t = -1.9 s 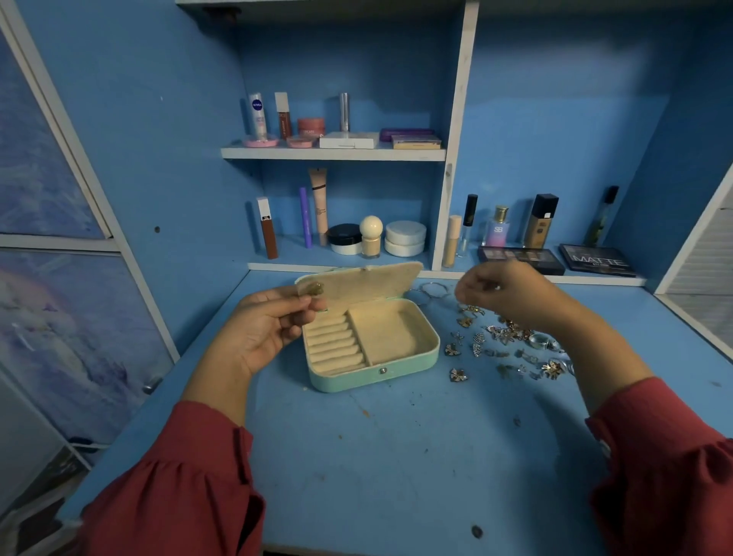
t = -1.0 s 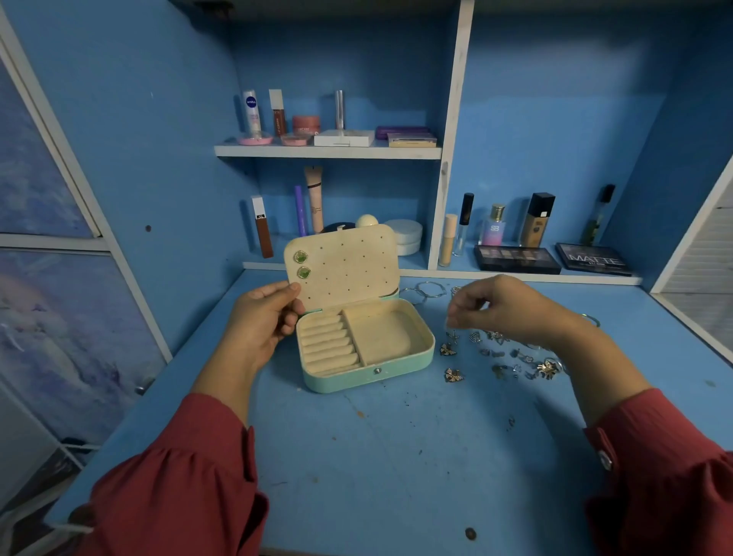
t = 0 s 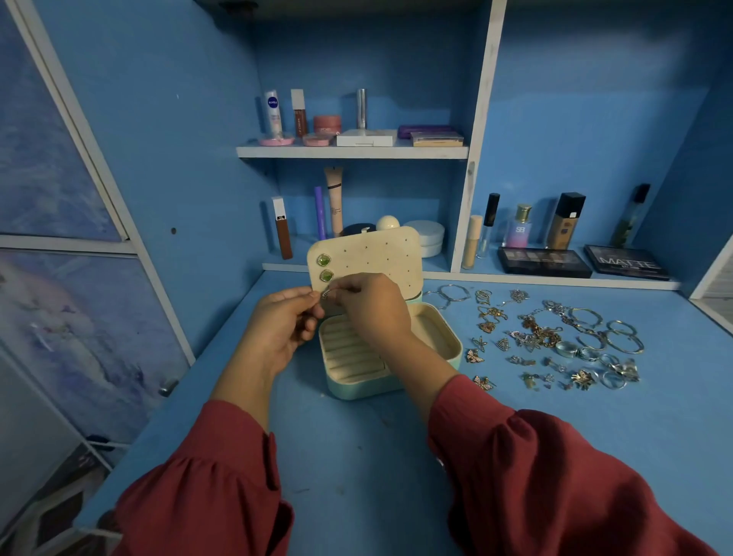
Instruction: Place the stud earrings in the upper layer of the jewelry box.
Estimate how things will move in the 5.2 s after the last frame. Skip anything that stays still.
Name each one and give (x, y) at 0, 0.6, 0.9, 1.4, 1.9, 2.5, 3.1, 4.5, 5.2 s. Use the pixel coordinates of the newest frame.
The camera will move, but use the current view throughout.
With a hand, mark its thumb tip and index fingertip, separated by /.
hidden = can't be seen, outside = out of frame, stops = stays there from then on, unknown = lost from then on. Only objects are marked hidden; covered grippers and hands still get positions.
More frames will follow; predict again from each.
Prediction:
cream perforated earring flap of the mint jewelry box: (366, 259) (367, 259) (367, 259) (376, 284) (382, 305) (384, 307) (382, 307) (383, 311) (371, 321)
left hand: (319, 295)/(325, 293) (311, 301)/(325, 292) (314, 291)/(322, 291) (314, 301)/(328, 297) (329, 311)/(332, 308) (327, 311)/(333, 308) (326, 311)/(334, 307) (325, 317)/(334, 312) (328, 318)/(335, 313)
right hand: (332, 289)/(327, 286) (342, 288)/(334, 290) (354, 284)/(347, 290) (465, 284)/(456, 287) (483, 347)/(475, 343) (494, 370)/(486, 363) (518, 376)/(517, 367) (485, 296)/(476, 300) (341, 303)/(339, 301)

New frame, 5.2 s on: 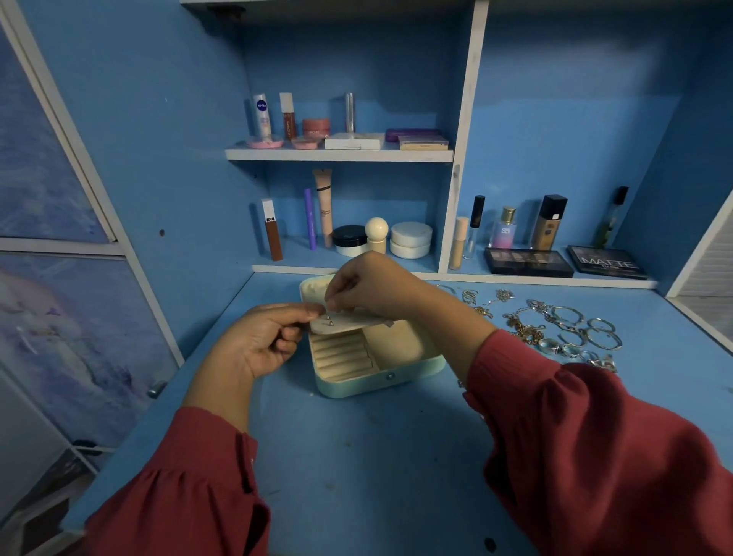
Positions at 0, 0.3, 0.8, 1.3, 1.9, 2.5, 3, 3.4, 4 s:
right hand: (330, 303)/(328, 301) (326, 301)/(320, 301) (324, 299)/(320, 300) (324, 306)/(316, 304) (324, 303)/(314, 304) (325, 308)/(314, 307) (323, 313)/(320, 308) stops

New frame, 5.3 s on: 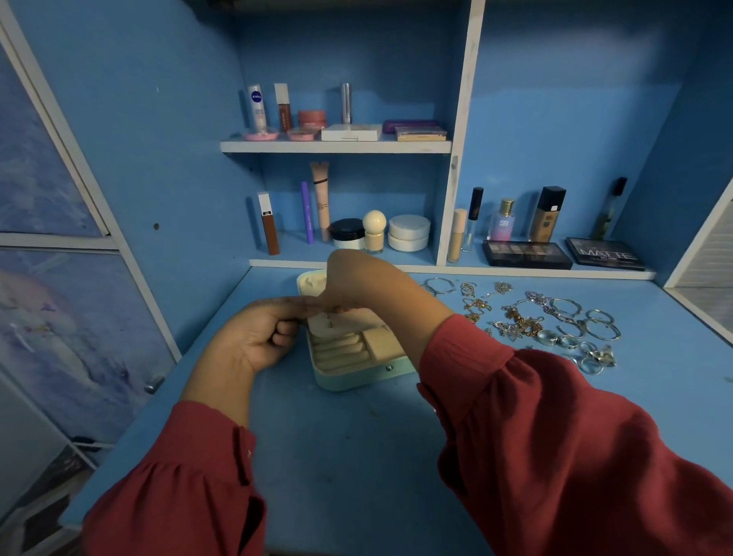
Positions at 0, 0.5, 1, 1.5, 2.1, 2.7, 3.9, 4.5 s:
cream perforated earring flap of the mint jewelry box: (357, 320) (370, 305) (360, 274) (351, 277) (349, 259) stops
silver triangular stud earring: hidden (486, 334) (484, 331) (453, 298) (323, 298) stops
left hand: (312, 315)/(322, 304) (317, 311)/(323, 305) (304, 303)/(318, 292) (305, 297)/(310, 295) stops
right hand: (321, 296)/(337, 295) (419, 297)/(423, 299) (475, 328)/(483, 328) (451, 298)/(453, 301) (323, 297)/(320, 296) (323, 287)/(323, 284) (326, 285)/(327, 288) (329, 287)/(333, 289)

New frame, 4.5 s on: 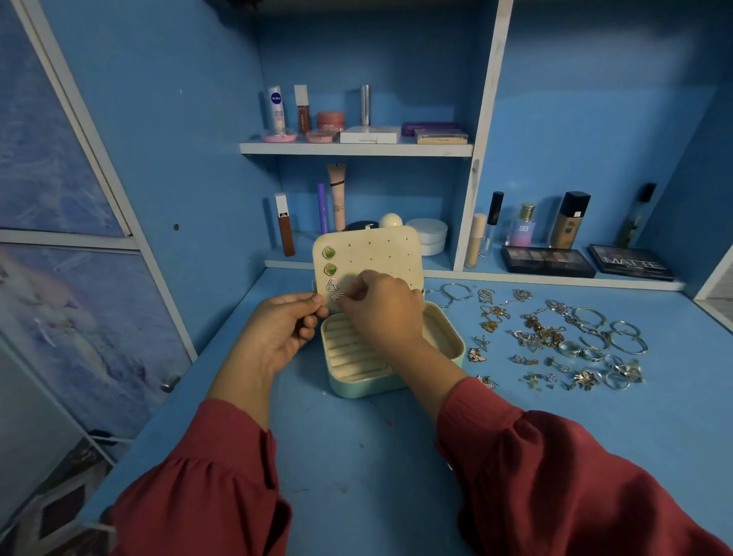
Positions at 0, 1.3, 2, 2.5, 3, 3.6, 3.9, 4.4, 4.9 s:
cream perforated earring flap of the mint jewelry box: (369, 259) (376, 273) (386, 309) (385, 308) (375, 310) (370, 322) (369, 324) (371, 320) (377, 317)
right hand: (345, 291)/(349, 293) (435, 288)/(418, 294) (515, 374)/(514, 369) (511, 371)/(519, 370) (357, 274)/(363, 284) (340, 290)/(343, 297) stops

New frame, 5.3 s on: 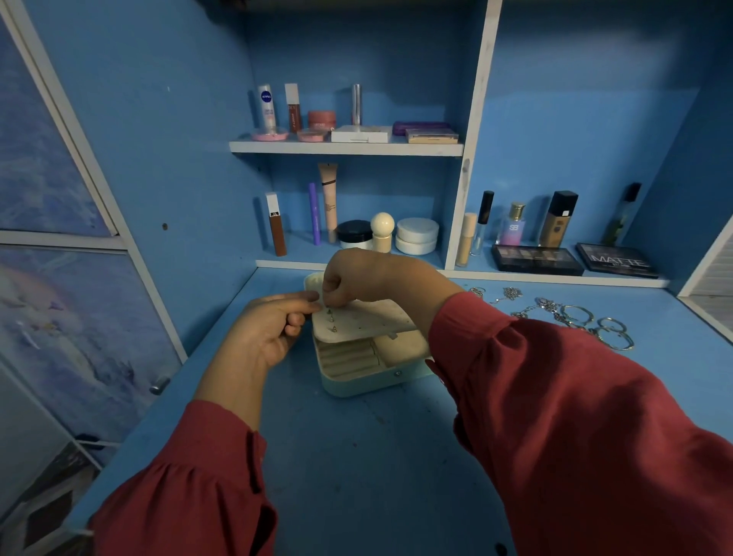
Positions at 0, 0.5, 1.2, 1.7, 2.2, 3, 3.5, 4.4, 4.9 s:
cream perforated earring flap of the mint jewelry box: (369, 318) (369, 317) (370, 308) (380, 295) (364, 264) (362, 266) (364, 267) (354, 272) (354, 273)
small star-shaped stud earring: (472, 340) (472, 340) (472, 340) (472, 340) (472, 340) (471, 335) (395, 275) (345, 252) (344, 249)
left hand: (317, 310)/(319, 298) (320, 309)/(322, 296) (322, 302)/(324, 299) (322, 311)/(328, 302) (324, 294)/(324, 302) stops
right hand: (327, 297)/(330, 301) (328, 294)/(326, 297) (350, 291)/(344, 293) (446, 288)/(441, 305) (439, 330)/(439, 325) (470, 332)/(470, 333) (400, 278)/(395, 273) (360, 256)/(347, 249) (355, 244)/(372, 225)

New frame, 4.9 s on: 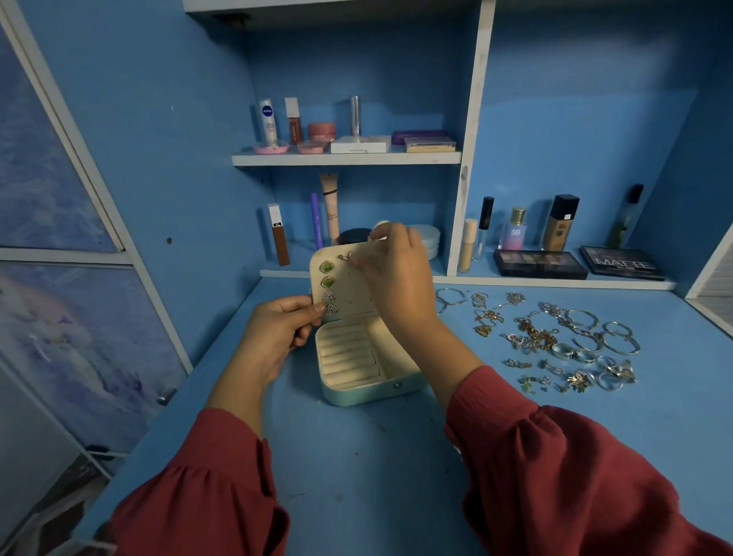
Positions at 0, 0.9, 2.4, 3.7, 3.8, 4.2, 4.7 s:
cream perforated earring flap of the mint jewelry box: (355, 282) (353, 284) (365, 338) (387, 325) (387, 325) (386, 325) (376, 326)
left hand: (324, 306)/(327, 302) (325, 306)/(327, 305) (359, 340)/(351, 321) (354, 345)/(350, 327) stops
right hand: (356, 253)/(372, 234) (353, 253)/(355, 238) (375, 335)/(375, 334) (514, 383)/(516, 371) (513, 381)/(513, 371) (487, 331)/(490, 328) (387, 320)/(386, 316)

